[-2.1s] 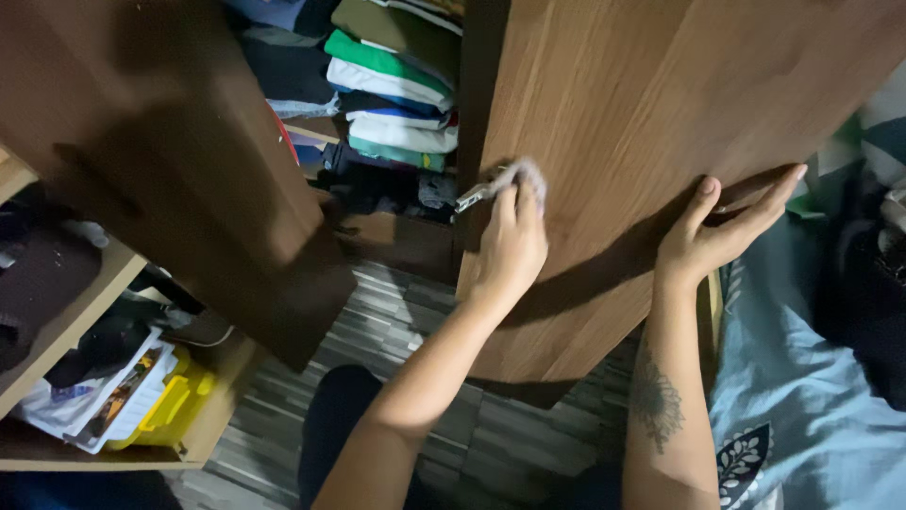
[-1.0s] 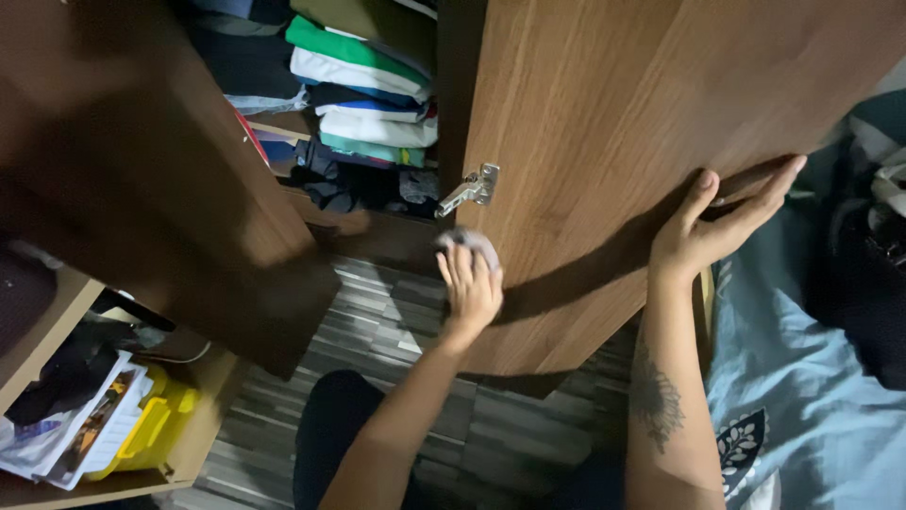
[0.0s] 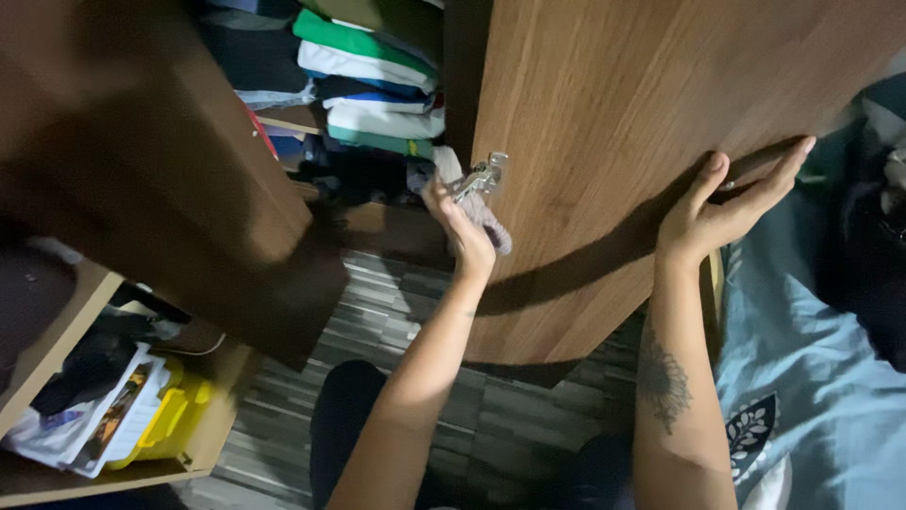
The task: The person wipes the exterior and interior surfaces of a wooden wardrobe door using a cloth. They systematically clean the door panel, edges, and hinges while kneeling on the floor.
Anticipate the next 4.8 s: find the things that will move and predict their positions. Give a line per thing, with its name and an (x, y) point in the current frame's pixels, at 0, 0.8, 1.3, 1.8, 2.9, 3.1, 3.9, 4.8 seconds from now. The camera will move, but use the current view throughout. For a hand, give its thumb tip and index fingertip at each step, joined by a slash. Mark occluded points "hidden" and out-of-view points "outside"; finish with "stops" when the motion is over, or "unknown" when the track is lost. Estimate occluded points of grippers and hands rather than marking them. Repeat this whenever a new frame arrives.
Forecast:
grey cleaning cloth: (474, 207) (456, 286) (508, 279) (680, 176) (583, 258) (736, 153) (589, 315) (619, 319)
left hand: (451, 202)/(446, 169) (464, 281)/(448, 278) (479, 261)/(498, 257) (586, 239)/(596, 224) (613, 125)/(611, 68) (612, 121)/(616, 61) (600, 119)/(589, 66) (601, 118)/(603, 60)
right hand: (719, 155)/(806, 149) (732, 149)/(817, 146) (607, 280)/(609, 261) (678, 209)/(709, 179) (593, 282)/(574, 261) (697, 200)/(684, 167) (557, 325)/(576, 303) (574, 316)/(617, 305)

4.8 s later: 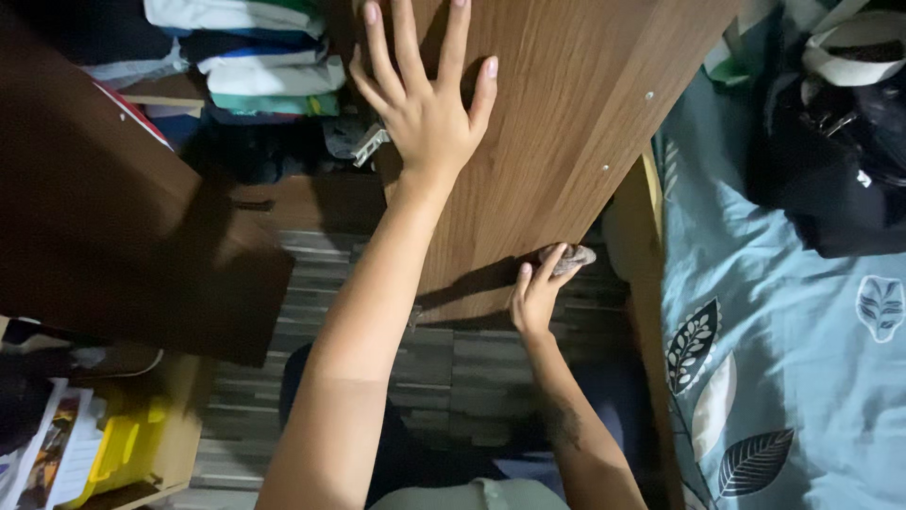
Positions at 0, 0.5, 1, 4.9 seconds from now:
grey cleaning cloth: (569, 258) (732, 10) (583, 217) (517, 267)
left hand: (484, 61)/outside (488, 56)/outside (483, 66)/(454, 16) unknown
right hand: (527, 264)/(565, 244) (688, 43)/outside (555, 221)/(596, 206) (540, 271)/(531, 261)

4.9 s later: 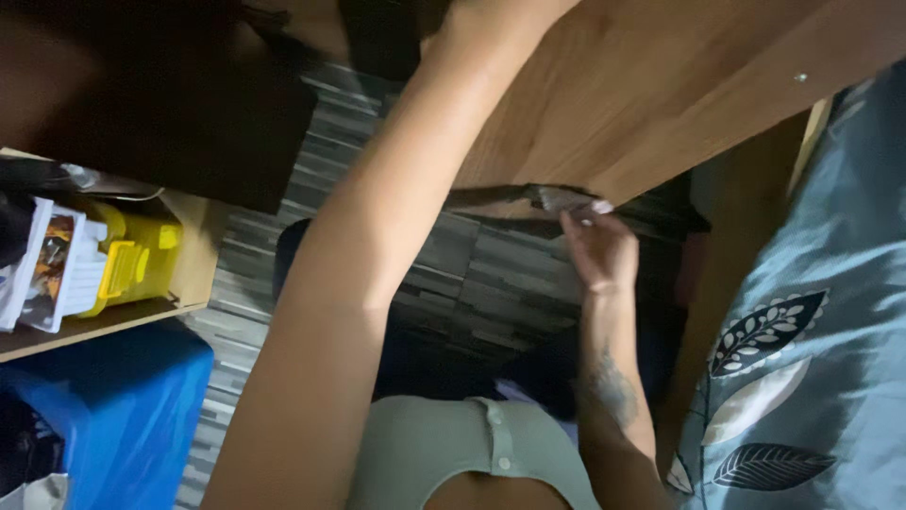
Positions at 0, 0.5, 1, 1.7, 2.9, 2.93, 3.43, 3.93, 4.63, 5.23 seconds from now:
grey cleaning cloth: (569, 203) (555, 236) (535, 250) (564, 148) (628, 75) (642, 57) hidden hidden outside outside
right hand: (595, 215)/(588, 200) (588, 242)/(584, 221) (549, 245)/(551, 231) (622, 188)/(615, 141) (560, 140)/(567, 94) (570, 126)/(583, 74) outside outside outside outside

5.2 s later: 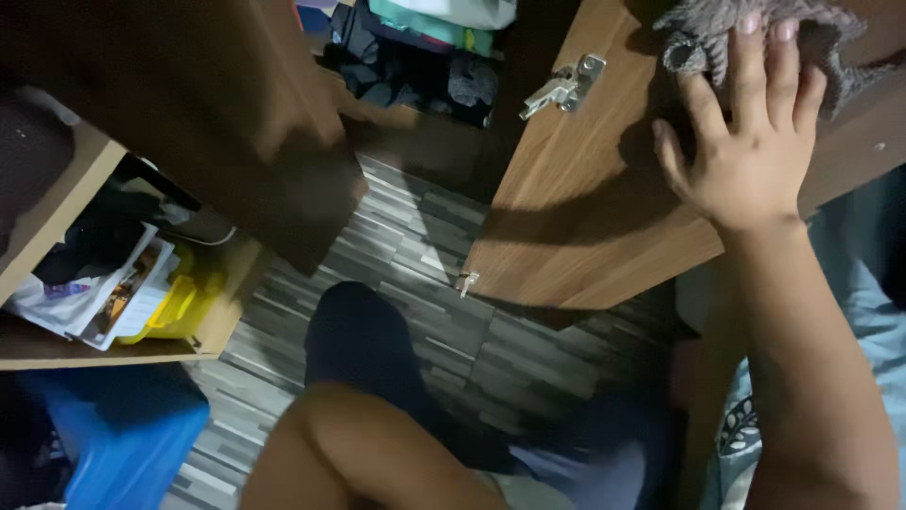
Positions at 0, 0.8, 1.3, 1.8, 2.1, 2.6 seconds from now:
grey cleaning cloth: (757, 35) (772, 67) (770, 87) (765, 67) (725, 72) (593, 203)
left hand: outside outside outside outside (551, 300)/(550, 297) (678, 83)/outside
right hand: (680, 137)/(697, 83) (682, 144)/(704, 91) (677, 148)/(702, 96) (661, 149)/(694, 93) (629, 160)/(656, 103) (546, 234)/(559, 211)

